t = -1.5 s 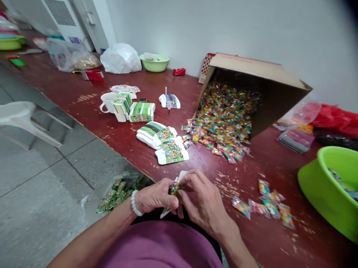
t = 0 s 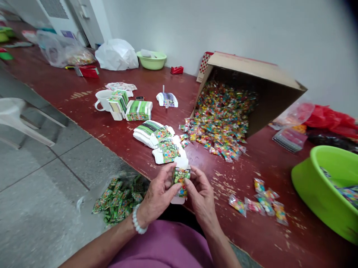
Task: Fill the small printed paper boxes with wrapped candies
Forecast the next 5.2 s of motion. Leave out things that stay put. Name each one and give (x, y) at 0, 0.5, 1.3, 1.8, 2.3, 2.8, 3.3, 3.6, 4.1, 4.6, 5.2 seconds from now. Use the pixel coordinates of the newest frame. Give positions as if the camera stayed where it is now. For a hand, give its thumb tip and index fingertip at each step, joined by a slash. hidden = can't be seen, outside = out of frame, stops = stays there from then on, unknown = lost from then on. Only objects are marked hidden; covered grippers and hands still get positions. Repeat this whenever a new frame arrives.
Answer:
small green printed paper box: (181, 181) (178, 195) (174, 198) (178, 198) (177, 197) (171, 193) (160, 178) (165, 175) (168, 174) stops
clear packet of red and green candy: hidden hidden hidden hidden hidden hidden (190, 148) (205, 161) (207, 163) (197, 169) (187, 178)
left hand: (182, 183)/(178, 166) (181, 183)/(180, 183) (177, 175)/(186, 181) (182, 178)/(190, 202) (182, 179)/(191, 176) (176, 173)/(183, 171) (166, 174)/(162, 168) (168, 171)/(164, 163) (171, 183)/(173, 177) (176, 179)/(176, 170) (185, 180)/(179, 170)
right hand: (186, 180)/(188, 168) (186, 182)/(188, 183) (185, 183)/(185, 186) (185, 181)/(185, 183) (186, 181)/(184, 182) (183, 181)/(177, 178) (194, 151)/(184, 147) (217, 164)/(212, 158) (202, 163)/(207, 161) (203, 168)/(204, 167) (193, 180)/(196, 174)

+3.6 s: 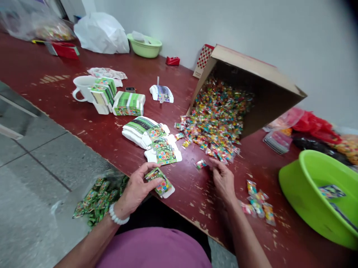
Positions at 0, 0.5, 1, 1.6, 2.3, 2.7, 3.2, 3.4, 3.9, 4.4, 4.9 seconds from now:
small green printed paper box: (159, 182) (163, 181) (163, 183) (166, 186) (162, 185) (166, 187) (169, 188) (173, 196) (168, 204) (168, 203) (166, 207)
clear packet of red and green candy: (201, 164) (203, 166) (196, 176) (185, 188) (188, 188) (186, 190) (192, 183) (185, 192) hidden hidden hidden
left hand: (163, 178)/(158, 168) (166, 192)/(168, 185) (172, 189)/(172, 177) (184, 191)/(176, 177) (180, 189)/(172, 180) (182, 193)/(175, 180) (180, 200)/(179, 185) (185, 212)/(186, 195) (174, 179)/(183, 190) (176, 186)/(179, 178) (170, 179)/(181, 177)
right hand: (213, 167)/(208, 160) (199, 166)/(204, 164) (203, 176)/(203, 173) (194, 192)/(194, 183) (193, 190)/(193, 184) (190, 194)/(193, 186) (192, 189)/(194, 180) (185, 195)/(182, 183) (184, 199)/(178, 194) (180, 196)/(179, 198) (179, 200)/(176, 199)

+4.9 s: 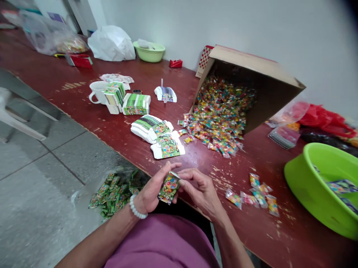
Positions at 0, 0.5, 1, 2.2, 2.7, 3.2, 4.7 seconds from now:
small green printed paper box: (169, 188) (168, 188) (158, 184) hidden hidden hidden hidden
small green printed paper box: (168, 147) (168, 147) (168, 147) (166, 153) (153, 204) (159, 192) (171, 193)
left hand: (172, 165)/(183, 165) (172, 165)/(186, 170) (162, 163)/(169, 161) (131, 157)/(131, 148) (159, 203)/(176, 205) (172, 195)/(175, 199) (175, 180)/(176, 178)
right hand: (180, 181)/(178, 181) (177, 177)/(175, 180) (155, 195)/(160, 168) (183, 153)/(186, 157) (170, 176)/(171, 178) (173, 183)/(171, 167) (180, 177)/(181, 171)

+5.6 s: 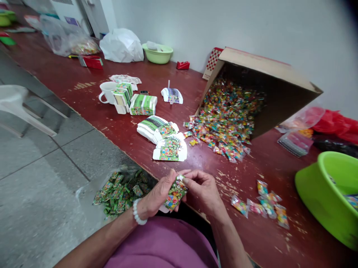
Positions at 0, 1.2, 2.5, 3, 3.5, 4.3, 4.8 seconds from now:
small green printed paper box: (176, 194) (159, 183) (166, 177) (179, 188) (181, 190) (181, 191) (174, 187)
clear packet of yellow candy: (194, 142) hidden (195, 168) (192, 179) (195, 181) (190, 183) hidden
left hand: (175, 170)/(189, 173) (165, 180)/(167, 170) (171, 176)/(170, 173) (186, 191)/(180, 185) (187, 193)/(183, 185) (189, 193)/(188, 185) (179, 170)/(183, 175)

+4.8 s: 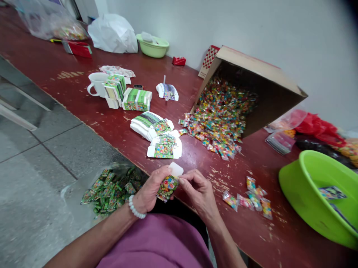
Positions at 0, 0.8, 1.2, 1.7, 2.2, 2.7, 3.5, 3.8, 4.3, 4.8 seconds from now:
small green printed paper box: (164, 149) (164, 149) (164, 149) (164, 149) (164, 149) (164, 149) (162, 197) (166, 195) (168, 188) (168, 197)
left hand: (174, 168)/(178, 173) (171, 166)/(180, 170) (173, 167)/(184, 172) (167, 169)/(172, 170) (112, 176)/(114, 172) (159, 155)/(157, 146) (161, 200)/(180, 198) (164, 209)/(181, 198) (167, 201)/(177, 199) (174, 206)/(173, 213)
right hand: (181, 180)/(179, 182) (175, 182)/(177, 181) (175, 178)/(178, 181) (160, 197)/(166, 171) (169, 168)/(172, 156) (170, 156)/(179, 146) (171, 173)/(169, 173) (175, 172)/(171, 163) (178, 177)/(184, 161) (177, 191)/(180, 192)

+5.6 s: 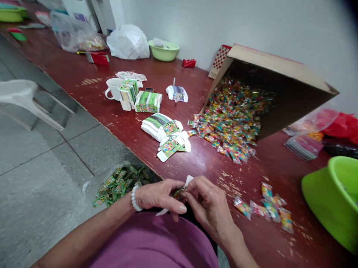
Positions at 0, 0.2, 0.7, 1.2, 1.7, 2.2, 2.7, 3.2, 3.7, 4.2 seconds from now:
small green printed paper box: (178, 195) (179, 196) (178, 195) (186, 183) (185, 192) (183, 198) (181, 195) (182, 193) (178, 182) (178, 173)
bunch of colorful wrapped candies: hidden hidden hidden hidden hidden hidden hidden hidden (236, 154) (221, 158)
left hand: (187, 214)/(191, 204) (187, 215)/(192, 202) (189, 213)/(186, 204) (189, 186)/(184, 173) (188, 184)/(188, 178) (188, 184)/(181, 174) (183, 172)/(195, 180) (183, 173)/(195, 176) (177, 165)/(186, 167) (184, 170)/(182, 165)
right hand: (188, 192)/(188, 197) (187, 194)/(189, 200) (187, 191)/(191, 194) (194, 177)/(192, 181) (196, 178)/(192, 182) (193, 182)/(193, 184) (188, 181)/(188, 183) (191, 183)/(189, 188) (232, 158)/(235, 151) (229, 162)/(225, 159)

